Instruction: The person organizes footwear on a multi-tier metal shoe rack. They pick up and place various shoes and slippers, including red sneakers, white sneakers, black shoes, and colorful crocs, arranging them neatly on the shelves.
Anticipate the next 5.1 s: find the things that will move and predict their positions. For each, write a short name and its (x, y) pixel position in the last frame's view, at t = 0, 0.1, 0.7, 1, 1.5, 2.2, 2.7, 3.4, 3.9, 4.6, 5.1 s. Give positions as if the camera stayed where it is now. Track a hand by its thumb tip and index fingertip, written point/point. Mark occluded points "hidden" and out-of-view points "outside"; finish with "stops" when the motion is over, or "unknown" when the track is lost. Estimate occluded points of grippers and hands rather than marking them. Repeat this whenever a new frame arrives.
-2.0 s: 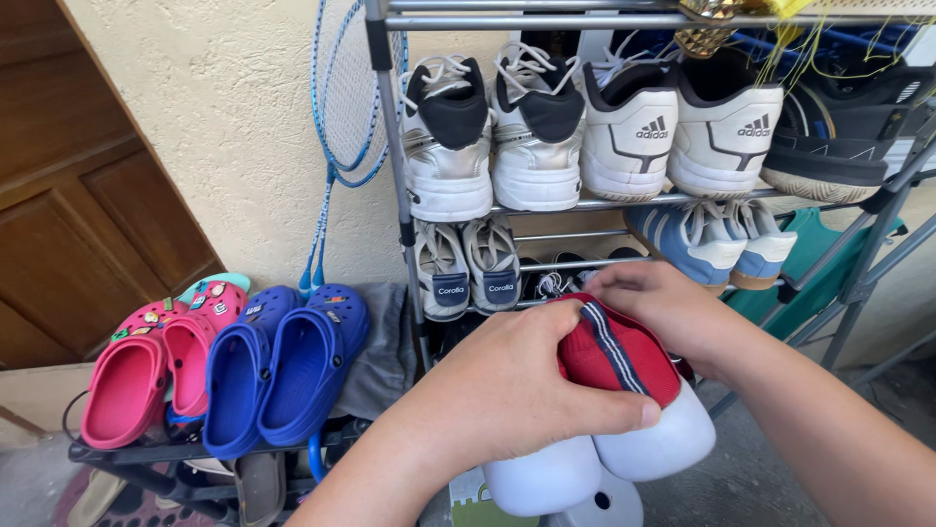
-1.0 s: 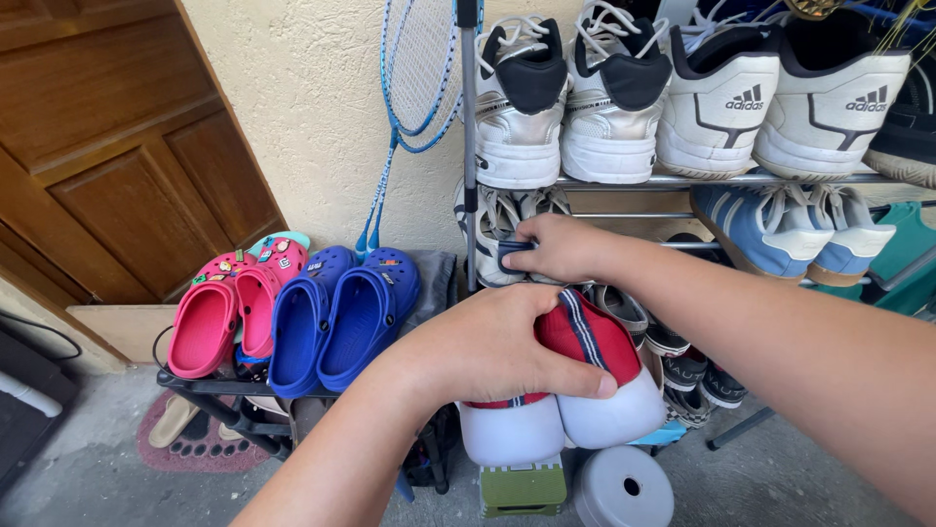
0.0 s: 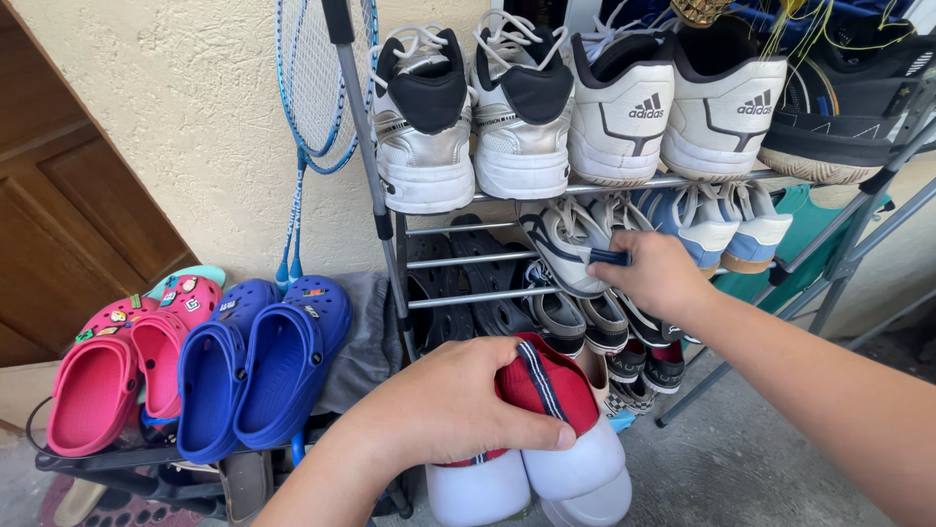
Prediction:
pair of red sneakers with white soles: (538, 417) (538, 417) (525, 420) (520, 425) (498, 436) (465, 461) (456, 466) (460, 466) (462, 465) (483, 457) (495, 453)
pair of white and silver KMY sneakers: (472, 114) (472, 114) (472, 114) (472, 114) (475, 111) (464, 107) (469, 98) (509, 122) (558, 125) (577, 152) (553, 208)
left hand: (562, 446)/(542, 398) (562, 446)/(543, 400) (549, 453)/(525, 410) (541, 458)/(523, 417) (520, 477)/(523, 413) (484, 511)/(500, 434) (472, 519)/(485, 446) (479, 518)/(484, 450) (477, 513)/(496, 442) (500, 502)/(506, 439) (513, 493)/(511, 438)
right hand: (594, 272)/(613, 266) (593, 268)/(611, 262) (585, 265)/(605, 225) (555, 149)/(581, 90) (444, 132)/(487, 72) (451, 131)/(487, 84) (479, 114)/(519, 71) (574, 128)/(591, 87) (689, 126)/(673, 81) (741, 168)/(732, 127) (676, 274)/(686, 209)

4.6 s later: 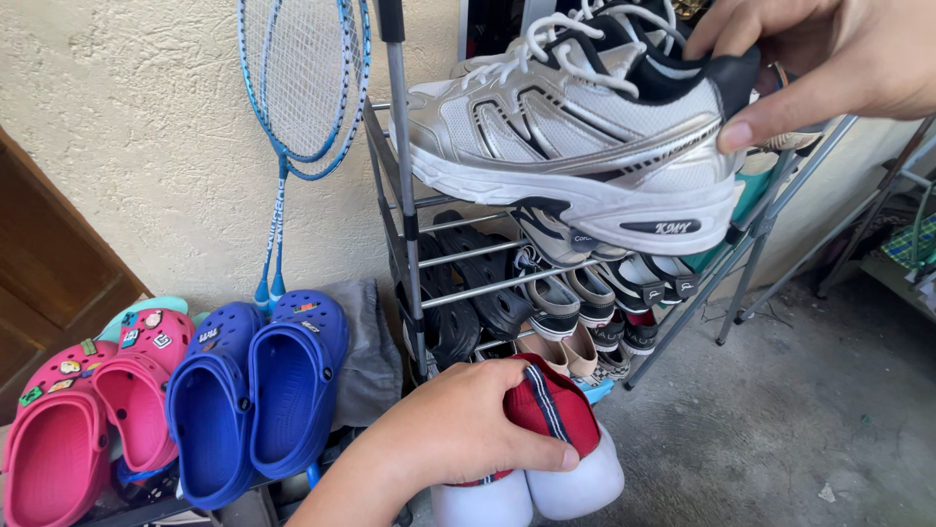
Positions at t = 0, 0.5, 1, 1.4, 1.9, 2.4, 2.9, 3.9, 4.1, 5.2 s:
pair of red sneakers with white soles: (535, 433) (545, 428) (552, 436) (561, 458) outside outside outside (582, 505) (573, 490) (551, 463)
pair of white and silver KMY sneakers: (578, 139) (567, 193) (610, 216) (645, 289) (598, 368) (615, 401) (591, 311) (497, 250) (485, 241) (479, 239)
left hand: (567, 469)/(547, 414) (577, 459)/(551, 412) (582, 468)/(558, 407) (594, 494)/(562, 420) outside/(627, 449) outside/(626, 481) outside outside/(579, 497) outside/(570, 487) (597, 517)/(546, 460)
right hand: (729, 142)/(719, 107) (690, 240)/(693, 182) (772, 237)/(768, 181) (860, 315)/(836, 253) (673, 430)/(696, 383) (688, 467)/(695, 405) (627, 358)/(647, 331) (494, 271)/(519, 252) (477, 261)/(503, 239) (524, 250)/(538, 213)

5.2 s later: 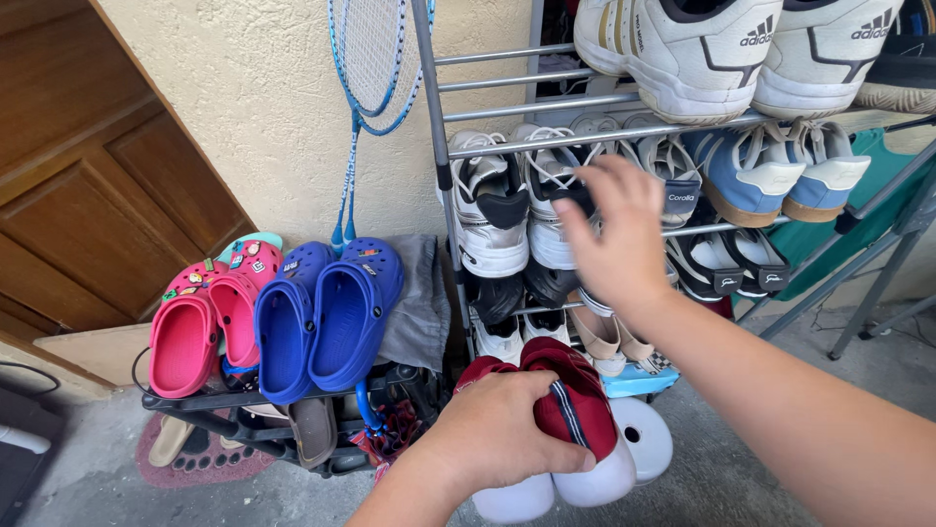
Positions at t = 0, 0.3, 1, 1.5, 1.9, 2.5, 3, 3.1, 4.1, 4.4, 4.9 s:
pair of red sneakers with white soles: (553, 417) (555, 414) (561, 413) (563, 421) (557, 426) (557, 426) (582, 436) (595, 446) (630, 514) (737, 457) (675, 166)
pair of gray and navy Corolla sneakers: (643, 168) (636, 166) (645, 183) (664, 191) stops
left hand: (584, 472)/(552, 416) (586, 469)/(556, 413) (592, 469)/(562, 412) (599, 482)/(565, 409) (592, 489)/(559, 427) (599, 489)/(567, 429) outside/(607, 445) outside/(617, 457) outside outside (634, 174)/(770, 55)
right hand: (562, 213)/(580, 175) (614, 208)/(627, 170) (626, 217)/(654, 175) (491, 235)/(499, 183) (495, 220)/(509, 188) (512, 249)/(520, 192) (624, 462)/(604, 413) (641, 486)/(621, 422) outside outside/(847, 501) (704, 263)/(759, 117)

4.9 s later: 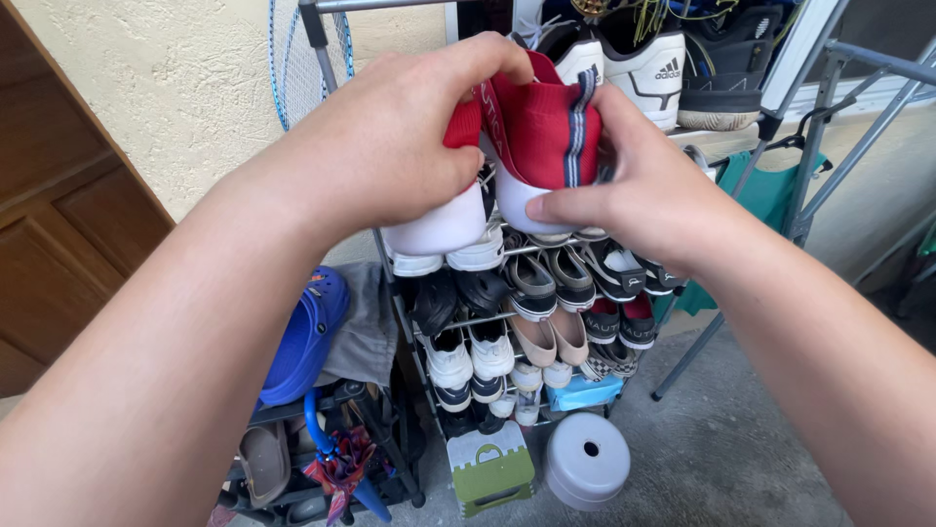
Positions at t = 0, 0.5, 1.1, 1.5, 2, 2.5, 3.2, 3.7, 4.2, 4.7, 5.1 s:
pair of red sneakers with white soles: (497, 146) (460, 97) (452, 110) (446, 107) (442, 114) (453, 111) (513, 193) (537, 321) (514, 381) (527, 355) (524, 351)
pair of gray and navy Corolla sneakers: (570, 227) (570, 227) (570, 227) (568, 214) (566, 199) (567, 203) (625, 246) (687, 280) (726, 226) (534, 135) (491, 140)
left hand: (469, 150)/(521, 77) (429, 102)/(448, 75) (432, 116)/(435, 64) (445, 122)/(445, 53) (488, 128)/(436, 95) (491, 140)/(452, 83) (584, 221)/(520, 140) (607, 396)/(539, 287) (586, 462)/(523, 373) (603, 437)/(546, 341) (609, 423)/(547, 324)
right hand: (530, 209)/(553, 119) (486, 133)/(499, 79) (461, 143)/(487, 69) (486, 163)/(511, 118) (570, 237)/(577, 206) (569, 221)/(581, 197) (621, 257)/(630, 253) (700, 296)/(710, 287) (787, 253)/(775, 223) (560, 163)/(570, 134) (500, 160)/(515, 127)

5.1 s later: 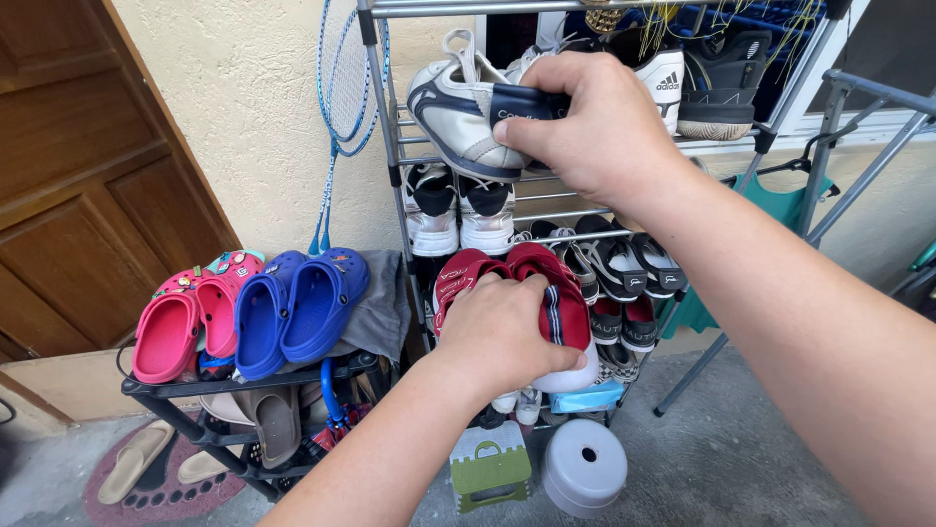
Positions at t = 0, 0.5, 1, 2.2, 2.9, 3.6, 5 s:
pair of red sneakers with white soles: (515, 307) (527, 299) (533, 301) (528, 307) (595, 271) (601, 209) (579, 190)
pair of gray and navy Corolla sneakers: (497, 117) (479, 132) (461, 96) (446, 103) (446, 112) stops
left hand: (582, 369)/(537, 289) (588, 359)/(541, 289) (594, 372)/(549, 306) (589, 365)/(544, 310) (654, 335)/(615, 275) (638, 244)/(627, 209) (576, 232)/(581, 208)
right hand: (504, 135)/(518, 111) (484, 151)/(501, 127) (463, 109)/(475, 88) (430, 119)/(439, 99) (654, 155)/(650, 152) (639, 270)/(651, 199) (610, 207)/(624, 178)

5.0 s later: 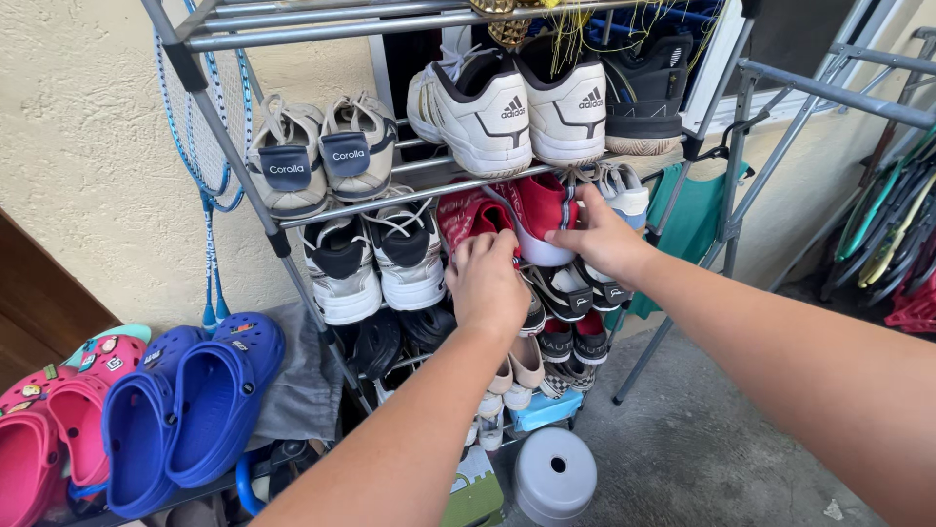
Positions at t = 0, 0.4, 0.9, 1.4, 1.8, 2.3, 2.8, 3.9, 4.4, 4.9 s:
pair of red sneakers with white soles: (509, 222) (501, 216) (494, 209) (493, 221) (485, 228) stops
pair of gray and navy Corolla sneakers: (322, 154) (322, 154) (322, 154) (322, 154) (322, 154) (322, 154) (322, 154) (307, 157) (300, 153) (320, 150)
pair of white and silver KMY sneakers: (374, 263) (374, 263) (374, 263) (374, 263) (367, 265) (367, 264) (350, 263) stops
left hand: (513, 276)/(514, 246) (510, 267)/(508, 234) (511, 252)/(515, 226) (478, 265)/(476, 220) (410, 269)/(411, 227) (422, 277)/(417, 227) (441, 233)/(428, 200) (234, 167)/(249, 159) (219, 169)/(219, 142) (498, 111)/(457, 58)
right hand: (547, 239)/(558, 200) (532, 234)/(546, 192) (532, 232)/(541, 195) (524, 258)/(529, 196) (484, 257)/(496, 225) (469, 246)/(474, 222) (496, 177)/(509, 141) (349, 179)/(366, 152) (354, 179)/(355, 120) (574, 128)/(622, 52)

